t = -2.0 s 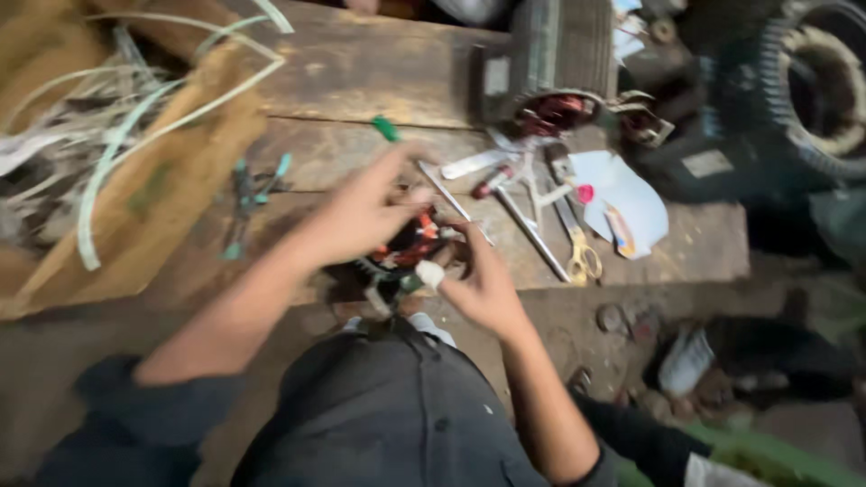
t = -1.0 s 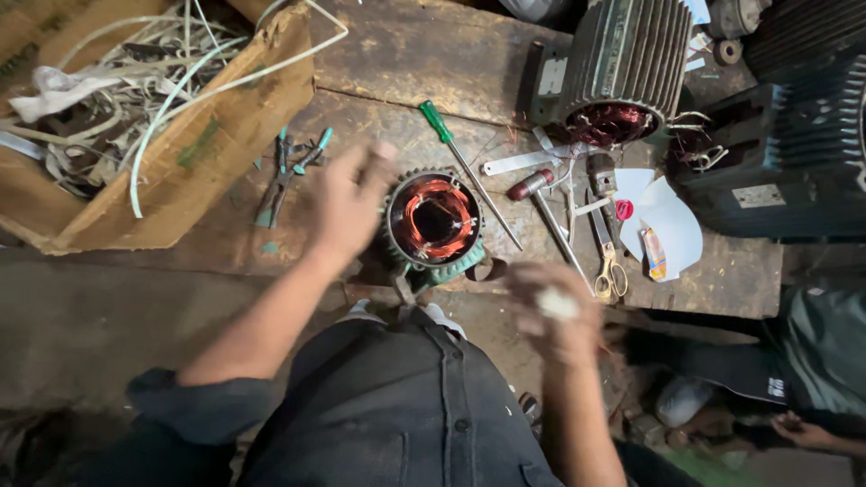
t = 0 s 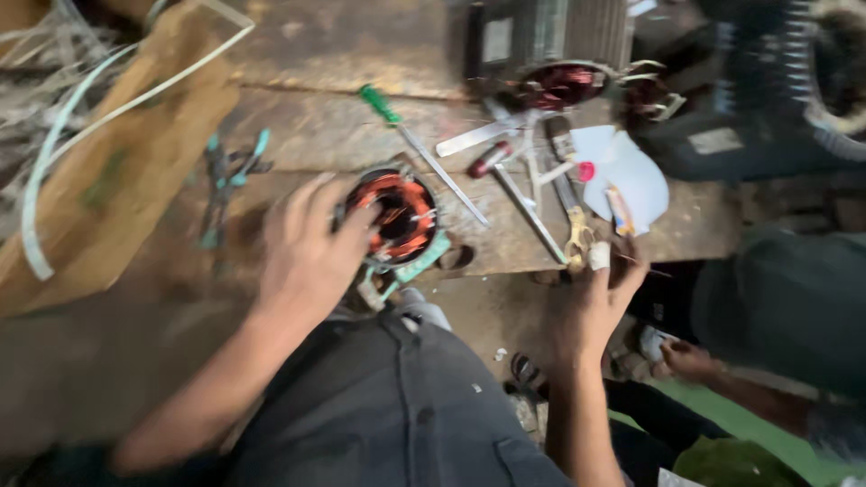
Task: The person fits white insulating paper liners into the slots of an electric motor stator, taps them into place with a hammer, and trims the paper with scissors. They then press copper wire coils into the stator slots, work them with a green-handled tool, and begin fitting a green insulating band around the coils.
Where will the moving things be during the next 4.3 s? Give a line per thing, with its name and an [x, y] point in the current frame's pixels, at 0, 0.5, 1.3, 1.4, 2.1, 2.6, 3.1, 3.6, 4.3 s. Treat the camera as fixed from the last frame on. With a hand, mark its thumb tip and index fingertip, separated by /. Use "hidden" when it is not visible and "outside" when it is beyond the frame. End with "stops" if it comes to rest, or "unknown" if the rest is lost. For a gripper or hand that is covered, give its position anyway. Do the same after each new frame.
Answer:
left hand: [361, 237]/[367, 206] [411, 198]/[425, 192] [354, 225]/[349, 215] [359, 229]/[350, 220] [374, 217]/[362, 220] [363, 220]/[355, 215] [370, 217]/[365, 212] [377, 242]/[365, 221] [419, 336]/[436, 323]
right hand: [592, 254]/[612, 237] [429, 271]/[436, 227] [433, 251]/[427, 224] [431, 254]/[428, 228] [434, 241]/[425, 226] [429, 241]/[422, 227] [429, 236]/[424, 224] [449, 249]/[435, 233] [520, 284]/[497, 284]

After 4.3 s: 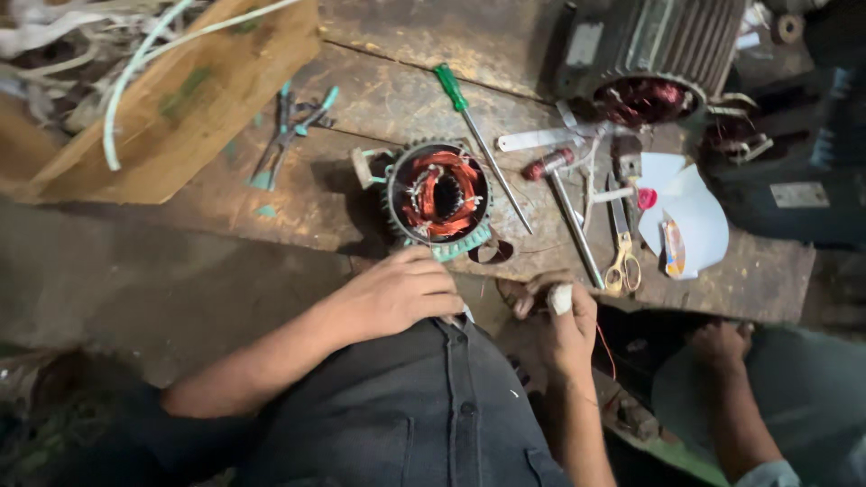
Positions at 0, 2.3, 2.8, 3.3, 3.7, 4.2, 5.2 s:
curled green insulating band: hidden hidden [684, 133] [703, 139] [740, 232] [836, 243] [616, 260]
cardboard box of white scraps: [135, 81] [253, 38] [212, 67] stops
left hand: [441, 318]/[462, 310] [217, 185]/[194, 172] unknown
right hand: [556, 291]/[532, 287] [499, 325]/[515, 314] [695, 127]/[738, 81] [715, 153]/[722, 139] [691, 321]/[707, 299] [798, 302]/[819, 292] [621, 326]/[627, 295]

